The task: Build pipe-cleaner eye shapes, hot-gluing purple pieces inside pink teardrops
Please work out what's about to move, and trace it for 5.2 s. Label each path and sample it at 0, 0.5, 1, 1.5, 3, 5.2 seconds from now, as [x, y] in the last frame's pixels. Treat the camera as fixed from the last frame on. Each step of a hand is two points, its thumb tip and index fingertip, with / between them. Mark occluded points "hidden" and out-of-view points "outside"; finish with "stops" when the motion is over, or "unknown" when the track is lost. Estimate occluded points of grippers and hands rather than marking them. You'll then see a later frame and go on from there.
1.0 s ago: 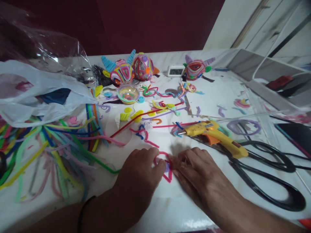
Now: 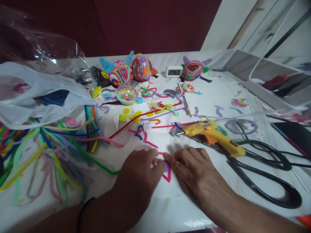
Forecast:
left hand: [157, 163]/[162, 164] [158, 163]/[162, 164] [157, 163]/[161, 166] [158, 163]/[161, 168] [152, 147]/[156, 147] unknown
right hand: [173, 168]/[164, 157] [175, 169]/[165, 157] [174, 166]/[165, 160] [173, 165]/[161, 158] [201, 188]/[190, 185] unknown

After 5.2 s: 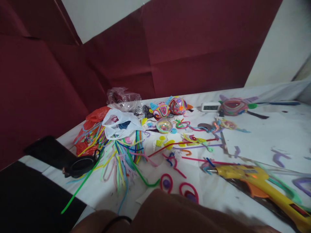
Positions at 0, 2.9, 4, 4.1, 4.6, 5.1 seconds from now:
yellow hot glue gun: [258, 181] [258, 181] [258, 181] [258, 181] [254, 179] [254, 176]

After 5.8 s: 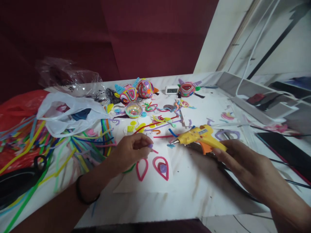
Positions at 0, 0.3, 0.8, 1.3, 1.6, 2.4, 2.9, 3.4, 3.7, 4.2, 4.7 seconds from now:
yellow hot glue gun: [200, 137] [204, 135] [213, 136] [217, 138] [223, 136] [227, 117] [220, 117] [218, 118] [217, 119] [207, 123] [206, 134]
small round purple piece: [150, 146] [160, 145] stops
short blue pipe cleaner: [173, 134] [173, 134] [180, 128] [192, 132] [181, 128] [173, 128] stops
left hand: [151, 150]/[152, 146] [168, 148]/[171, 139] [169, 132]/[167, 137] [186, 132]/[182, 138] [175, 127]/[173, 127] [173, 123]/[173, 126] [190, 124]/[188, 132] [206, 124]/[199, 129] [203, 126]/[196, 130] [197, 142]/[191, 146] [203, 156]/[197, 159]
right hand: [214, 150]/[216, 149] [217, 147]/[218, 148] [228, 150]/[225, 150] [233, 156]/[229, 153] [238, 150]/[233, 151] [236, 130]/[231, 139] [229, 132]/[224, 139] [226, 133]/[222, 139] [226, 133]/[221, 139] [217, 133]/[216, 135] [218, 146]/[209, 146]

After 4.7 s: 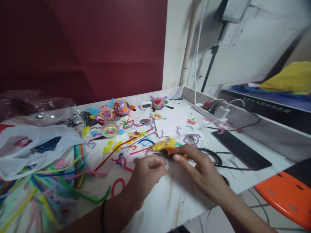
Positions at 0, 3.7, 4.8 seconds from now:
left hand: [168, 166]/[165, 170] [114, 178]/[119, 178] [119, 213]/[122, 186]

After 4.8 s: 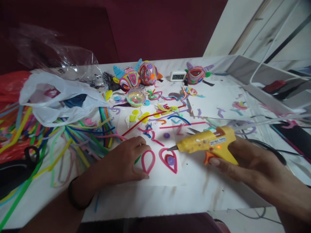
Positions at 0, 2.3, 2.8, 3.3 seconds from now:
small round purple piece: [167, 135] [168, 133] [167, 138] [166, 142]
left hand: [147, 177]/[150, 154] [167, 136]/[172, 130] [171, 138]/[170, 135] [169, 144]/[170, 139]

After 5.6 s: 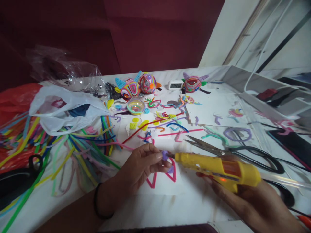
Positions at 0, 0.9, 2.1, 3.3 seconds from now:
yellow hot glue gun: [221, 170] [222, 169] hidden [228, 173]
right hand: [208, 179]/[206, 180] [208, 182]/[203, 173] unknown

